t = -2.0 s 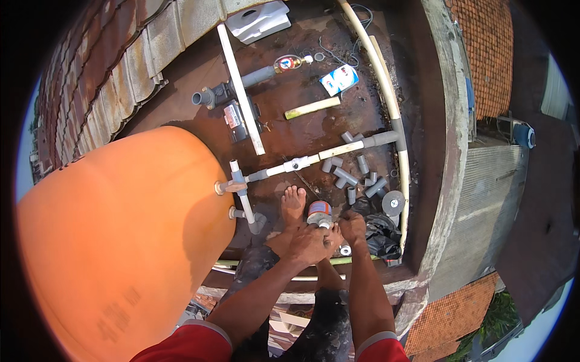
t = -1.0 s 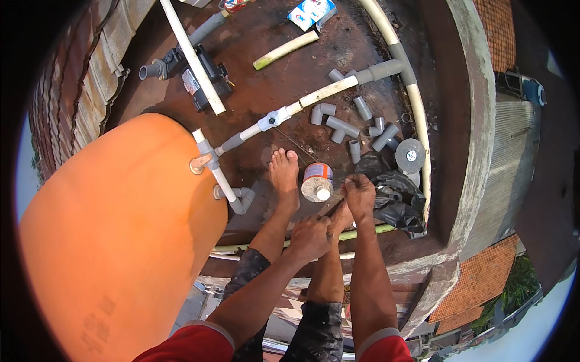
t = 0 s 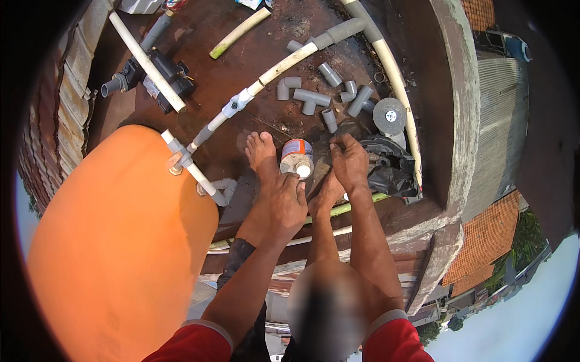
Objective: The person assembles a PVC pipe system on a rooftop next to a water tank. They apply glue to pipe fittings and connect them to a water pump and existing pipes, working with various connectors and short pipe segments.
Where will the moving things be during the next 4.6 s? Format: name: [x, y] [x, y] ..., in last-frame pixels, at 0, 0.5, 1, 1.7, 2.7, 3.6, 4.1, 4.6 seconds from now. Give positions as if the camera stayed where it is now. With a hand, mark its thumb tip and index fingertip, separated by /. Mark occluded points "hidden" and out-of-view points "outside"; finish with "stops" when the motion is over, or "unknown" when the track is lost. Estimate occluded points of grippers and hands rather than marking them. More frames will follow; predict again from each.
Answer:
grey PVC tee fitting: [311, 99] [311, 99] [311, 99] [311, 99] [311, 99] [311, 99] [318, 73] [299, 56]
black plastic bag: [388, 167] [388, 167] [388, 167] [388, 167] [380, 164] [336, 164] stops
left hand: [301, 185]/[299, 181] [286, 176]/[286, 172] [293, 176]/[291, 167] [290, 174]/[286, 166] [314, 184]/[308, 185] [289, 174]/[280, 171] [282, 172]/[276, 166] [284, 168]/[278, 161]
right hand: [333, 145]/[334, 143] [345, 215]/[345, 212] [343, 226]/[354, 218] [354, 222]/[357, 220] [368, 196]/[368, 191] [326, 104]/[329, 93] [322, 83]/[321, 80] [307, 63]/[312, 58]

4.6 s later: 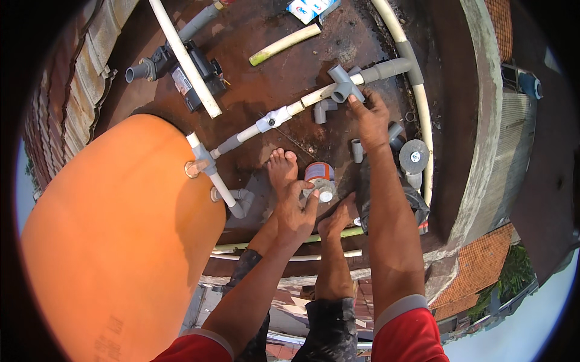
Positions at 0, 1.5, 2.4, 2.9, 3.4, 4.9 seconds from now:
grey PVC tee fitting: [344, 84] [352, 83] [350, 80] [352, 76] [353, 83] [393, 119]
right hand: [352, 94]/[355, 88] [353, 95]/[362, 88] [356, 94]/[358, 91] [358, 91]/[355, 89] [360, 98]/[359, 94] [316, 119]/[330, 120]

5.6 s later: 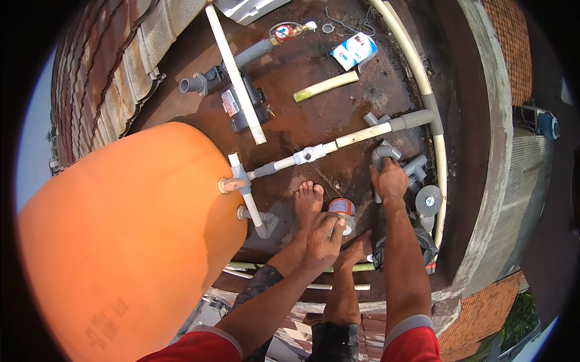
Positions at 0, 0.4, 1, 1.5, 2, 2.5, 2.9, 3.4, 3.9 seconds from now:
grey PVC elbow fitting: [382, 153] [372, 146] [377, 162] stops
black water pump: [244, 104] [244, 104] [244, 104] [234, 103] [235, 95] [235, 95] [260, 93] [272, 93] [268, 98]
grey pipe with brass valve and red switch: [262, 47] [262, 47] [275, 59] [290, 98] [294, 101] [294, 101] [299, 70] [308, 51] [304, 52]
left hand: [342, 223]/[340, 222] [319, 199]/[313, 191] [256, 95]/[259, 106] [225, 84]/[254, 103] [237, 87]/[255, 103] [239, 90]/[254, 103] [241, 92]/[254, 105] [252, 92]/[260, 104] [249, 94]/[258, 104]
right hand: [374, 167]/[385, 163] [369, 150]/[379, 144] [299, 62]/[304, 49] [311, 114]/[320, 101] [364, 103]/[376, 103] [294, 110]/[299, 111] [308, 65]/[316, 68] [298, 54]/[314, 57] [292, 171]/[301, 163]

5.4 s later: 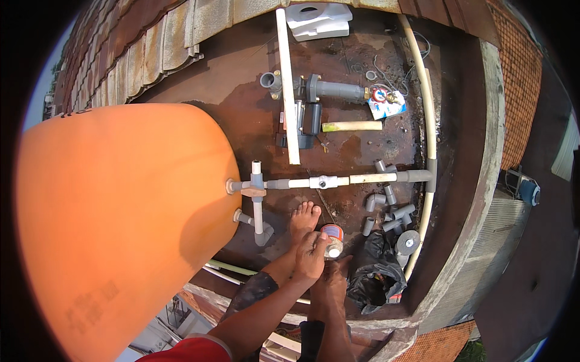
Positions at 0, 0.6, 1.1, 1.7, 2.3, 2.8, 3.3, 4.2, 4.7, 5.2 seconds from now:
black water pump: [299, 120] [299, 120] [299, 120] [277, 121] [275, 120] [277, 122] [275, 126] [276, 121] [281, 116] [278, 116]
grey pipe with brass valve and red switch: [350, 92] [350, 92] [337, 89] [324, 122] [335, 135] [333, 135] [333, 127] [332, 124] [336, 127] [338, 126]
left hand: [324, 234]/[328, 242] [321, 236]/[324, 239] [284, 161]/[284, 159] [293, 136]/[302, 143] [291, 136]/[302, 142] [271, 119]/[273, 120] [273, 101]/[263, 100] [283, 135]/[286, 110] [285, 136]/[295, 108] [283, 135]/[297, 106]
right hand: [324, 268]/[326, 266] [321, 272]/[329, 266] [335, 104]/[343, 80] [315, 123]/[332, 122] [340, 127]/[342, 130] [336, 142]/[337, 153] [336, 134]/[337, 141] [340, 134]/[341, 142] [338, 142]/[344, 143] [339, 142]/[344, 142]

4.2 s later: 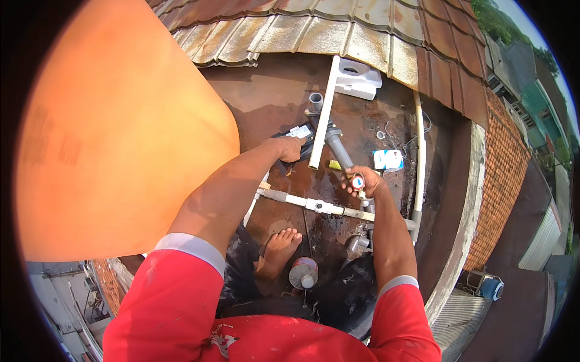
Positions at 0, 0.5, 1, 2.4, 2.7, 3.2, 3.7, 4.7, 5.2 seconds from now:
left hand: [297, 157]/[306, 139] [299, 158]/[315, 140] [297, 157]/[317, 139] [300, 158]/[315, 140] [299, 159]/[313, 141] [298, 160]/[312, 142] [296, 155]/[313, 140] [297, 156]/[316, 141] [297, 156]/[318, 140]
right hand: [348, 170]/[345, 179] [344, 176]/[348, 180] [345, 177]/[347, 180] [342, 181]/[343, 183] [343, 183]/[343, 185] [341, 178]/[346, 182] [372, 179]/[372, 183] [328, 163]/[335, 162] [331, 155]/[335, 158]

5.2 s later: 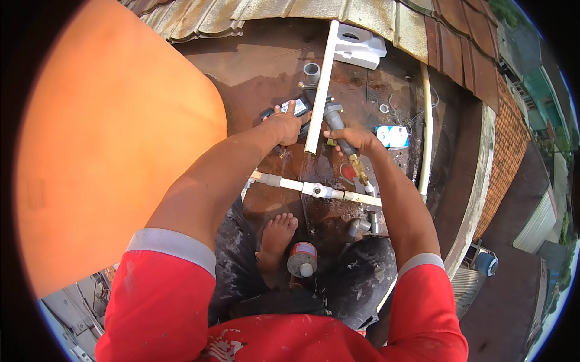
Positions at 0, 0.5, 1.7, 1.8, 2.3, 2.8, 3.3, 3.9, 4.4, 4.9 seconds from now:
grey pipe with brass valve and red switch: [345, 145] [335, 130] [349, 144] [336, 136] [341, 138] [344, 147] [345, 144] [344, 142] [342, 141] [348, 143]
right hand: [327, 130]/[330, 133] [324, 139]/[335, 132] [326, 137]/[329, 138] [324, 140]/[334, 137] [327, 135]/[333, 133] [329, 127]/[333, 133] [335, 126]/[333, 134] [334, 139]/[340, 127] [329, 143]/[348, 124] [330, 139]/[343, 132]

